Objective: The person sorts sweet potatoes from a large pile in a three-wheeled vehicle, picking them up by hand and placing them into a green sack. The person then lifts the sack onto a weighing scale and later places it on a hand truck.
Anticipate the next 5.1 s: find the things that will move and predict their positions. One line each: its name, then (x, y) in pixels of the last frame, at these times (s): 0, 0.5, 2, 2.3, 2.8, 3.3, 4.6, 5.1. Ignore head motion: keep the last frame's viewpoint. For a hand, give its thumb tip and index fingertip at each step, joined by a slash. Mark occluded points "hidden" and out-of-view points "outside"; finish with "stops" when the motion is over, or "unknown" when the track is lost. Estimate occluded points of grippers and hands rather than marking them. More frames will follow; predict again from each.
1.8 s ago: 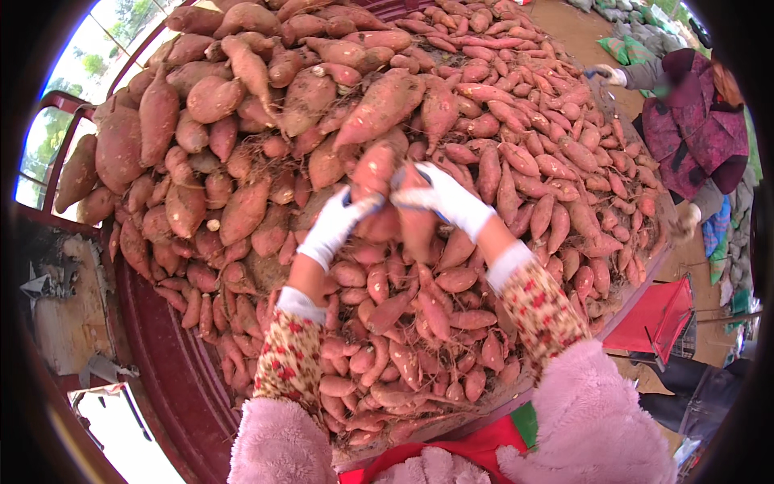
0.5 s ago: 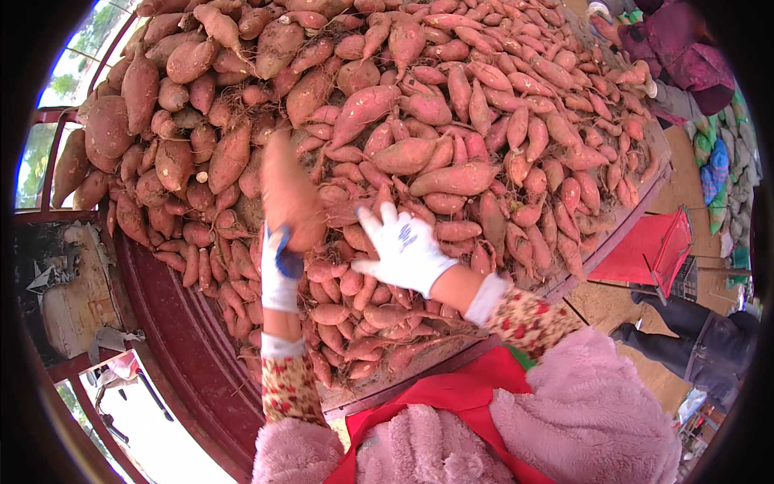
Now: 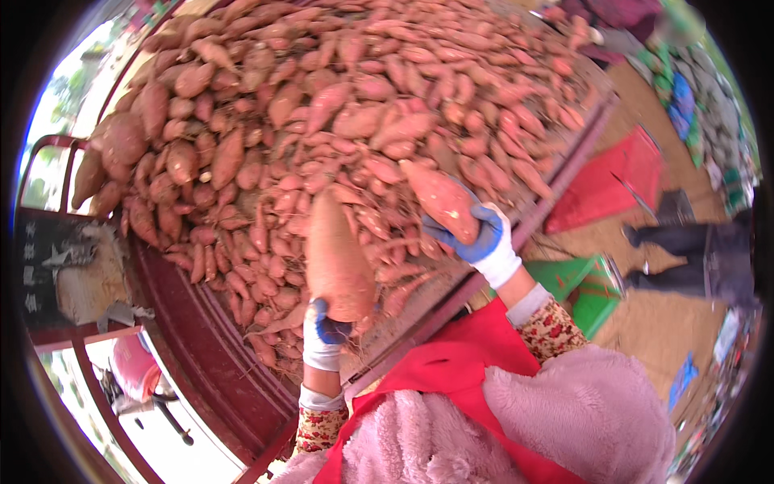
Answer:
large tapered sweet potato: (339, 260) (578, 326) hidden hidden hidden hidden hidden hidden
long red sweet potato: (405, 129) (405, 129) (540, 278) (578, 329) hidden hidden hidden hidden
oblong brownish sweet potato: (359, 122) (359, 122) (509, 279) hidden hidden hidden hidden hidden
large pink sweet potato: (327, 105) (327, 105) (327, 105) (327, 105) (327, 105) (337, 118) (374, 249) (575, 320)
tapered red sweet potato: (351, 48) (351, 48) (351, 48) (351, 48) (351, 48) (351, 48) (485, 117) (581, 342)
left hand: (317, 300)/(332, 276) (559, 328)/(557, 307) (517, 284)/(514, 273) (558, 317)/(554, 300) (346, 219)/(339, 210) (358, 226)/(352, 214) (360, 250)/(376, 244) (578, 308)/(571, 304)
right hand: (479, 212)/(445, 187) (603, 334)/(591, 324) (547, 278)/(540, 262) (599, 320)/(584, 310) (371, 125)/(359, 98) (356, 111)/(332, 101) (518, 128)/(506, 129) (592, 352)/(575, 341)

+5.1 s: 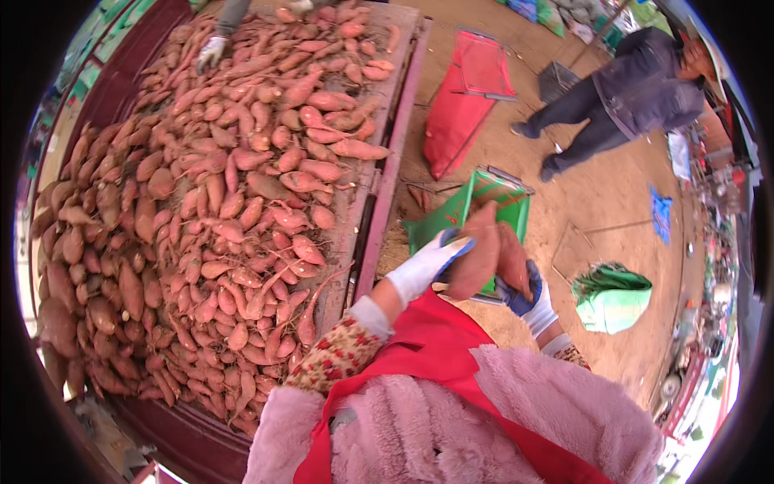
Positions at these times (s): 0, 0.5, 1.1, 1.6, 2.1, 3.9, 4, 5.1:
oval dirt-patched sweet potato: hidden hidden hidden (214, 294) (207, 278) (175, 275) (174, 275) hidden
round muddy sweet potato: (161, 184) (161, 184) (161, 184) (161, 184) (161, 184) (183, 243) (184, 243) hidden
left hand: (469, 239)/(467, 236) (289, 263)/(300, 253) (237, 284)/(253, 275) (189, 310)/(200, 277) (186, 295)/(199, 255) (156, 277)/(165, 261) (155, 278)/(164, 261) (357, 243)/(364, 232)
right hand: (530, 262)/(506, 263) (305, 185)/(301, 163) (195, 139)/(199, 136) (193, 180)/(196, 157) (203, 198)/(201, 165) (165, 224)/(172, 238) (165, 224)/(171, 241) (420, 189)/(426, 173)

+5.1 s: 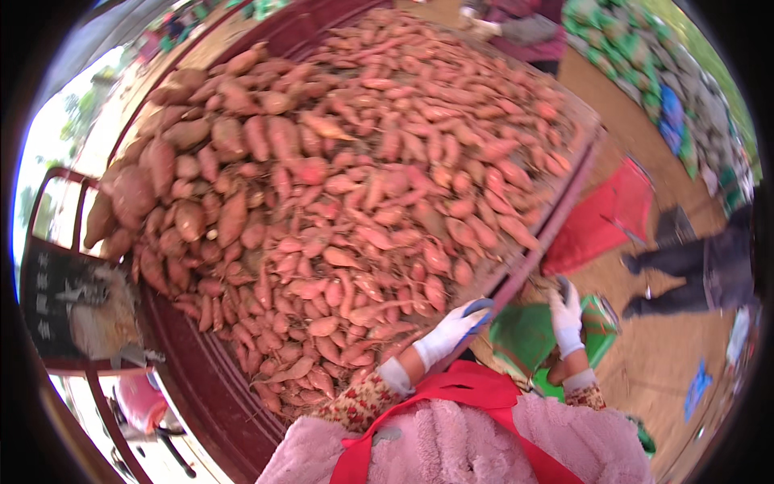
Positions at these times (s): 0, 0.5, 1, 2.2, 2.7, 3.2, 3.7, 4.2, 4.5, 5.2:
plump red sweet potato: (310, 171) (302, 172) (322, 294) (335, 353) (414, 356) (550, 379) hidden hidden hidden hidden
medium orange-red sweet potato: (305, 137) (305, 137) (314, 122) (418, 161) (610, 347) hidden hidden hidden hidden hidden
oblong red sweet potato: hidden hidden hidden (336, 136) (336, 136) (336, 136) (336, 136) (336, 136) (339, 131) (331, 243)
left hand: (487, 314)/(492, 305) (338, 307)/(350, 295) (286, 304)/(316, 274) (295, 353)/(326, 327) (379, 333)/(421, 333) (461, 365)/(476, 360) (367, 318)/(382, 332) (373, 281)/(344, 262) (373, 291)/(345, 268) (310, 247)/(328, 234)
right hand: (547, 290)/(556, 278) (310, 188)/(315, 151) (320, 149)/(326, 119) (420, 166)/(424, 140) (594, 355)/(626, 331) (567, 370)/(558, 357) (510, 286)/(508, 280) (340, 161)/(352, 132) (340, 154)/(347, 120) (349, 152)/(348, 142)

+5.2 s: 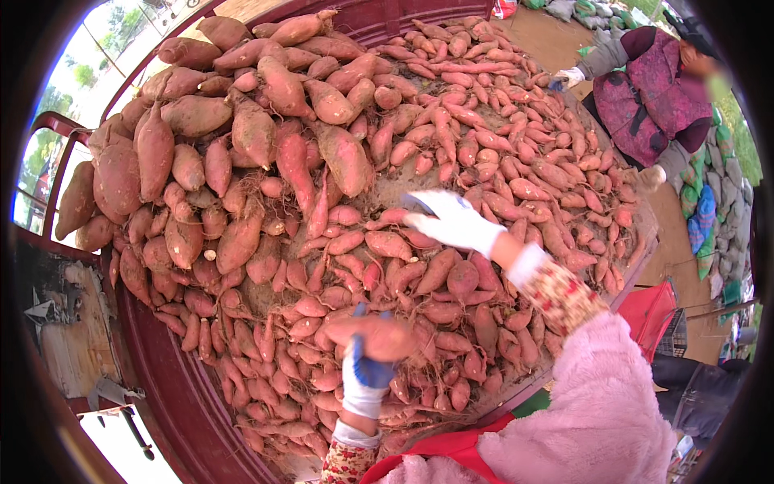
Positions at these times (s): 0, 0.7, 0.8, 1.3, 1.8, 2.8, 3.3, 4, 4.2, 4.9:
oblong red sweet potato: (369, 336) (341, 342) (341, 343) (339, 345) (337, 381) (317, 455) (339, 479) outside outside outside
smooth oval sweet potato: hidden (431, 115) (431, 116) (468, 169) (419, 265) (330, 419) (372, 457) (348, 469) (409, 476) outside
large muddy sweet potato: (345, 157) (345, 157) (345, 157) (345, 157) (345, 157) (364, 188) (396, 303) (505, 449) outside (554, 473)
left hand: (342, 337)/(362, 308) (316, 348)/(335, 320) (316, 348)/(335, 321) (309, 349)/(332, 319) (299, 379)/(332, 351) (275, 439)/(295, 414) (297, 453)/(333, 440) (328, 446)/(351, 440) (387, 463)/(410, 457) outside
right hand: (416, 215)/(414, 192) (434, 144)/(422, 124) (435, 144)/(423, 124) (480, 176)/(483, 151) (411, 259)/(431, 226) (380, 184)/(378, 192) (410, 324)/(442, 284) (519, 457)/(508, 433) outside outside/(516, 472)

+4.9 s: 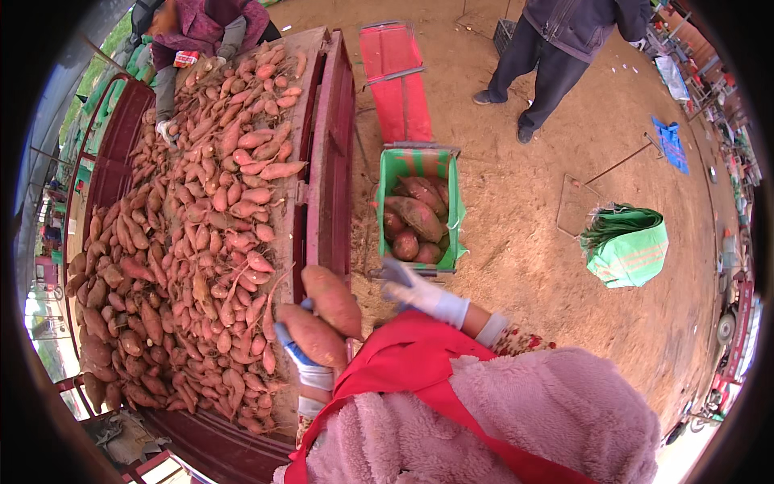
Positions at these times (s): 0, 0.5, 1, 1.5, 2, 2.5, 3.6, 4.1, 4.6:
oblong red sweet potato: (312, 336) (405, 228) hidden hidden hidden hidden hidden hidden hidden
smooth oval sweet potato: (331, 300) (429, 209) hidden hidden hidden hidden hidden hidden hidden
long rough sweet potato: (153, 323) (153, 323) (153, 323) (153, 323) (154, 317) (155, 318) (305, 276) (384, 265) hidden
round red sweet potato: hidden hidden hidden hidden hidden hidden (173, 368) (204, 391) (204, 391)
left hand: (286, 311)/(304, 300) (372, 230)/(382, 229) (276, 295)/(285, 287) (179, 333)/(174, 341) (168, 321)/(152, 330) (167, 319)/(153, 333) (177, 365)/(159, 377) (227, 347)/(214, 345) (261, 350)/(244, 348)
right hand: (385, 288)/(385, 259) (424, 234)/(426, 225) (420, 254)/(419, 254) (348, 281)/(347, 279) (365, 299)/(367, 293) (375, 296)/(376, 292) (301, 260)/(294, 273) (413, 234)/(369, 251) (434, 212)/(431, 212)

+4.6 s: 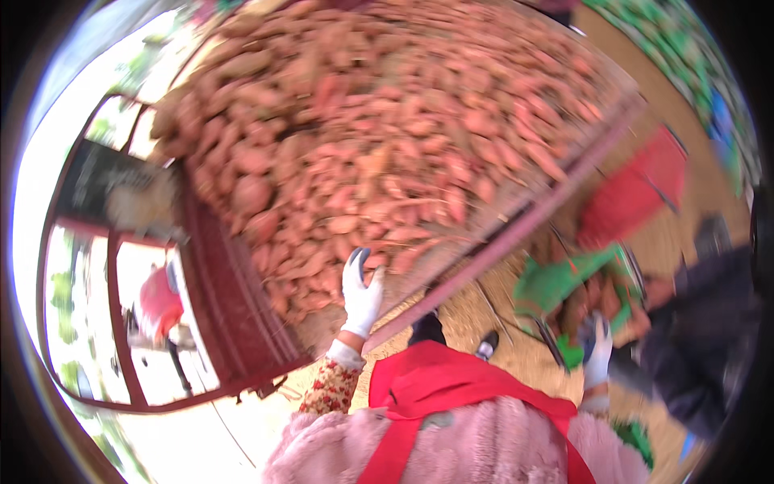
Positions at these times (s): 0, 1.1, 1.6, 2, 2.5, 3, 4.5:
thick pink sweet potato: hidden (260, 164) (478, 299) (612, 331) hidden hidden hidden
round red sweet potato: (261, 226) (261, 226) (261, 226) (261, 226) (261, 226) (282, 238) (325, 319)
left hand: (378, 269)/(363, 251) (256, 183)/(259, 191) (310, 255)/(311, 246) (475, 323)/(480, 322) (273, 230)/(261, 222) (291, 250)/(272, 226) (298, 326)/(321, 310)
right hand: (597, 320)/(592, 315) (276, 174)/(273, 148) (481, 333)/(487, 320) (597, 364)/(626, 340) (461, 250)/(462, 220) (300, 174)/(293, 145) (293, 161)/(299, 141)

